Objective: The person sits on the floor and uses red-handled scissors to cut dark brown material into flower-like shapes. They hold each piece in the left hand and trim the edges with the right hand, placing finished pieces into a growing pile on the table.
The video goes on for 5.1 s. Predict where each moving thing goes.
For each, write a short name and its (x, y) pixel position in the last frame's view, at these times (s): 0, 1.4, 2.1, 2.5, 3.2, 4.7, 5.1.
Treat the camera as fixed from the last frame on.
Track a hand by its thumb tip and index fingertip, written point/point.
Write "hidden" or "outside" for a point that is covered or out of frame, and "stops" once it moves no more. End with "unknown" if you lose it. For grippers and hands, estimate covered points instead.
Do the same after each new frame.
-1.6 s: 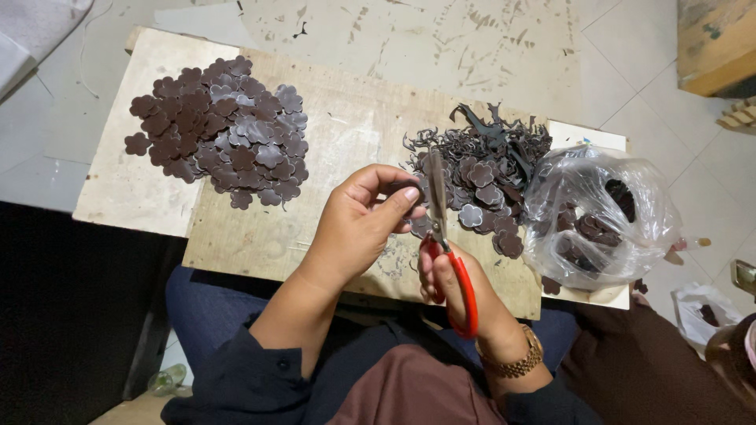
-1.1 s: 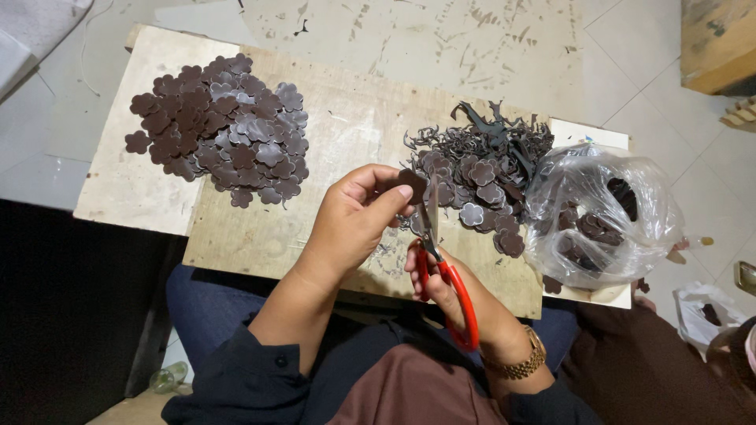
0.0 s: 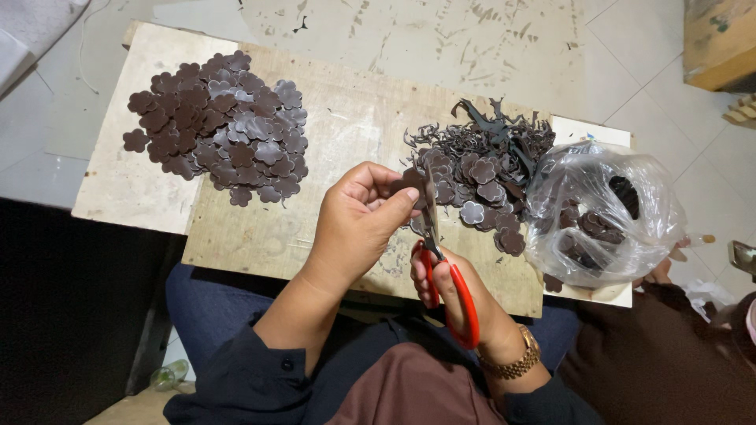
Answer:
brown flower-shaped piece: (410, 188) (423, 197) (433, 207) (432, 205) (432, 202) (410, 195) (408, 195)
left hand: (410, 193)/(407, 184) (420, 204)/(414, 200) (431, 213)/(425, 217) (437, 210)/(431, 216) (429, 205)/(433, 205) (417, 194)/(416, 203) (416, 195)/(414, 202)
right hand: (442, 263)/(417, 278) (453, 272)/(416, 278) (461, 272)/(418, 276) (457, 264)/(420, 268) (455, 261)/(426, 270) (450, 263)/(421, 275) (445, 264)/(418, 273)

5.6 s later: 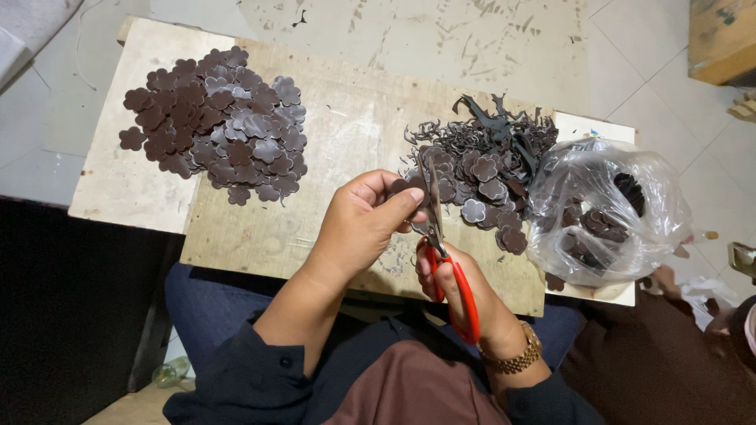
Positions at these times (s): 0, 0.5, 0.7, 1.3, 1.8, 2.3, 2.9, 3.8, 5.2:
brown flower-shaped piece: (408, 192) (407, 192) (407, 192) (407, 191) (406, 186) (410, 190) (417, 200) (429, 209) (427, 205)
left hand: (416, 192)/(417, 196) (415, 197)/(411, 185) (414, 198)/(411, 185) (413, 199)/(402, 178) (407, 193)/(394, 170) (409, 197)/(396, 173) (418, 205)/(411, 199) (427, 209)/(425, 206) (426, 197)/(423, 200)

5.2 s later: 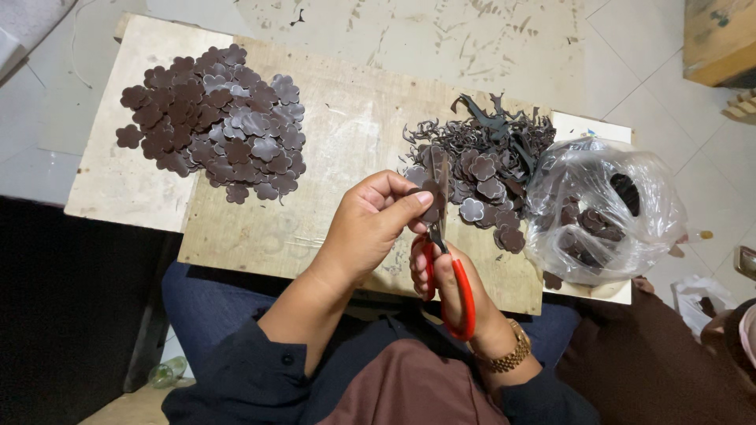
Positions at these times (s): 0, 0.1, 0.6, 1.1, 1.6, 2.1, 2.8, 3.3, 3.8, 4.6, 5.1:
red-handled scissors: (439, 243) (438, 242) (437, 244) (435, 246) (433, 249) (432, 252) (460, 233) (485, 236) (488, 231) (486, 230) (473, 224)
brown flower-shaped piece: (425, 204) (424, 203) (412, 199) (406, 198) (402, 200) (393, 194) (397, 195) (396, 214) hidden hidden hidden
left hand: (424, 196)/(422, 199) (423, 197)/(421, 200) (415, 195)/(418, 192) (409, 194)/(411, 194) (406, 196)/(408, 198) (403, 194)/(403, 196) (372, 178)/(406, 186) (392, 201)/(397, 200) (320, 181)/(266, 152) (433, 221)/(396, 161) (405, 182)/(396, 159)
right hand: (447, 254)/(419, 267) (444, 254)/(419, 267) (443, 258)/(423, 275) (444, 263)/(418, 274) (440, 262)/(422, 280) (433, 265)/(423, 284) (460, 240)/(441, 256) (466, 235)/(467, 249) (465, 232)/(459, 250) (462, 219)/(454, 236) (449, 213)/(442, 230)

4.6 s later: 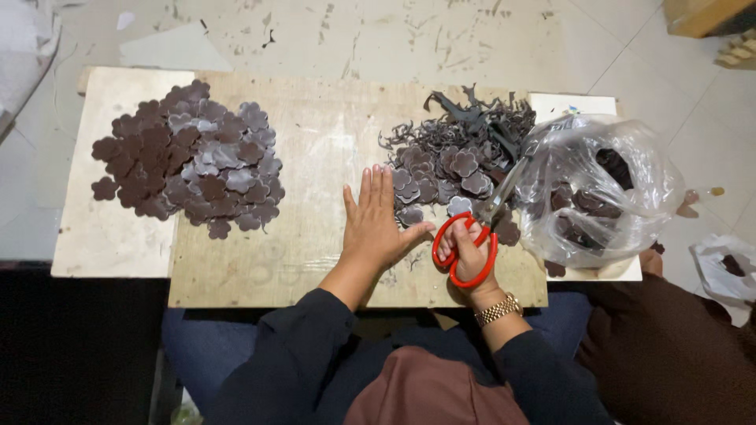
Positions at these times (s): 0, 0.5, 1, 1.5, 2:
red-handled scissors: (484, 224) (470, 221) (458, 204) (471, 211) (480, 210)
brown flower-shaped piece: hidden hidden (391, 182) (384, 171) (363, 185)
left hand: (429, 223)/(382, 168) (395, 187)/(383, 166) (392, 185)/(384, 176) (377, 174)/(373, 153) (364, 166)/(381, 163)
right hand: (458, 217)/(453, 234) (444, 212)/(440, 231) (431, 196)/(428, 215) (439, 204)/(434, 217) (445, 203)/(445, 218)

